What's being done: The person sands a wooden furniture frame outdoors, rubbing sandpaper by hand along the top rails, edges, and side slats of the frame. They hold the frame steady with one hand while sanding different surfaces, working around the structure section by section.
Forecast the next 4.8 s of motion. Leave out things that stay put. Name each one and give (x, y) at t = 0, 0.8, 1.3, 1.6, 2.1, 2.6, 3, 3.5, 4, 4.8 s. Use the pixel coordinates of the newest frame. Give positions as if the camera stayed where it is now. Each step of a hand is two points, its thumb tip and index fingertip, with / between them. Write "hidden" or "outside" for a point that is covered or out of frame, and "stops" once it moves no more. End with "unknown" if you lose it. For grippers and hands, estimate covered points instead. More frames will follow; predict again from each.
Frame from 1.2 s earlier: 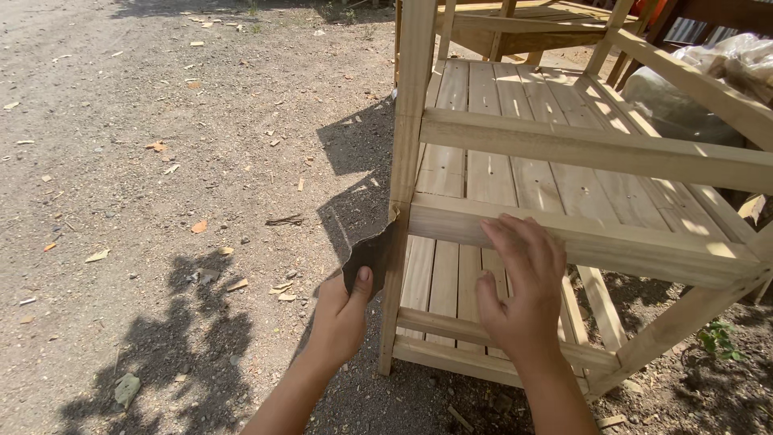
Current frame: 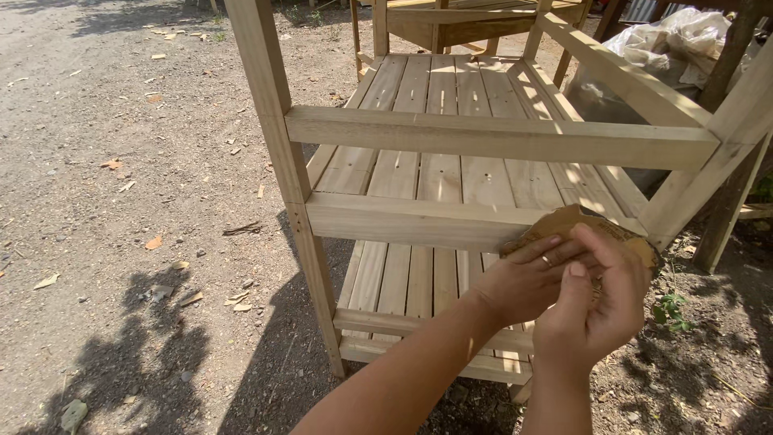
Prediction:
brown sandpaper sheet: (577, 237) (549, 241) (522, 246) (481, 222) (586, 212) (446, 213) (426, 211) (554, 224) (592, 224) (601, 213)
left hand: (553, 291)/(590, 266) (536, 277)/(592, 265) (508, 293)/(551, 273) (464, 265)/(509, 240) (581, 275)/(609, 240) (440, 244)/(453, 218) (414, 230)/(434, 205) (531, 249)/(545, 222) (576, 253)/(597, 215) (628, 261)/(630, 203)
right hand: (570, 266)/(570, 238) (602, 261)/(610, 216) (566, 277)/(634, 245) (591, 279)/(648, 242) (565, 276)/(588, 241) (543, 292)/(552, 259) (555, 290)/(575, 257) (584, 301)/(622, 272) (648, 272)/(729, 241) (724, 299)/(768, 259)

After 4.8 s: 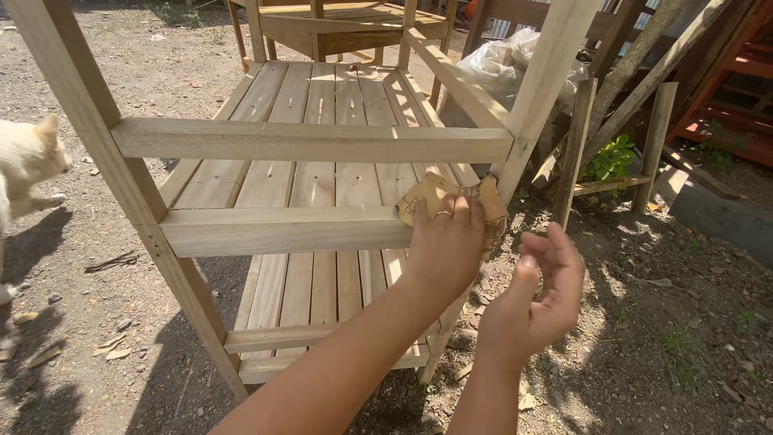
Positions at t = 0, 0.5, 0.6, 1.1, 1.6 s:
brown sandpaper sheet: (452, 205) (454, 209) (450, 196) (445, 213) (379, 239)
left hand: (476, 243)/(471, 194) (469, 235)/(468, 197) (468, 227)/(464, 193) (457, 240)/(466, 197) (375, 262)/(409, 228)
right hand: (528, 263)/(549, 228) (508, 246)/(542, 209) (505, 241)/(544, 202) (524, 247)/(541, 204) (518, 250)/(532, 212)

